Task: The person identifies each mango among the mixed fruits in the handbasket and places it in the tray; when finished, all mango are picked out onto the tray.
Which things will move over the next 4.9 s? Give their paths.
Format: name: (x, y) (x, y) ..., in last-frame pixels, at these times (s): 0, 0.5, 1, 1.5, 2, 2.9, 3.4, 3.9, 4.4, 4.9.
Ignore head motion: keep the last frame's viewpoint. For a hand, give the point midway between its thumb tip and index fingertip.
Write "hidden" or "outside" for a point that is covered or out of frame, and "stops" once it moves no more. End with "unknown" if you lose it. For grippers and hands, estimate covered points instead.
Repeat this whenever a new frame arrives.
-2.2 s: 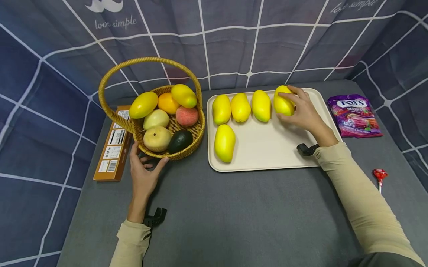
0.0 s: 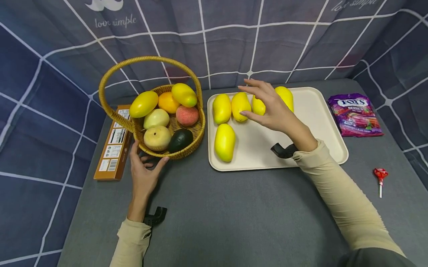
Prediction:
yellow mango: (185, 95) (185, 95) (185, 95) (185, 95) (177, 97) (177, 97) (173, 103) (177, 111) (196, 118) (233, 123)
right hand: (240, 100) (200, 116) (165, 108) (161, 108) (166, 101) (164, 106) (162, 107) (169, 119) (191, 130) (228, 134)

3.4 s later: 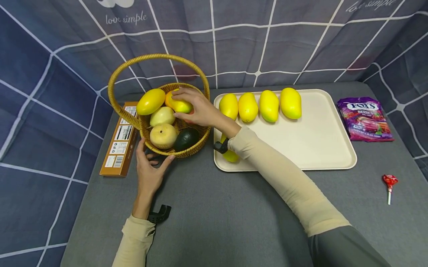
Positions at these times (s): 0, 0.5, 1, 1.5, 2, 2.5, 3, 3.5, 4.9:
yellow mango: (182, 102) (186, 111) (205, 118) (242, 124) (259, 136) (257, 139) (257, 139) (255, 140) (257, 136)
right hand: (169, 105) (177, 118) (199, 129) (236, 134) (253, 147) (251, 149) (251, 149) (250, 149) (201, 128)

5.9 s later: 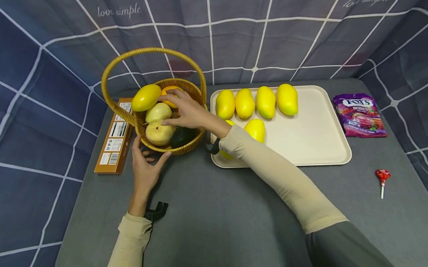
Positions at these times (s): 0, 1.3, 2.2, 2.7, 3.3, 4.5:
yellow mango: (146, 98) (145, 98) (146, 98) (159, 95) (179, 105) (279, 125)
right hand: (156, 111) (136, 96) (136, 100) (150, 97) (175, 112) (278, 134)

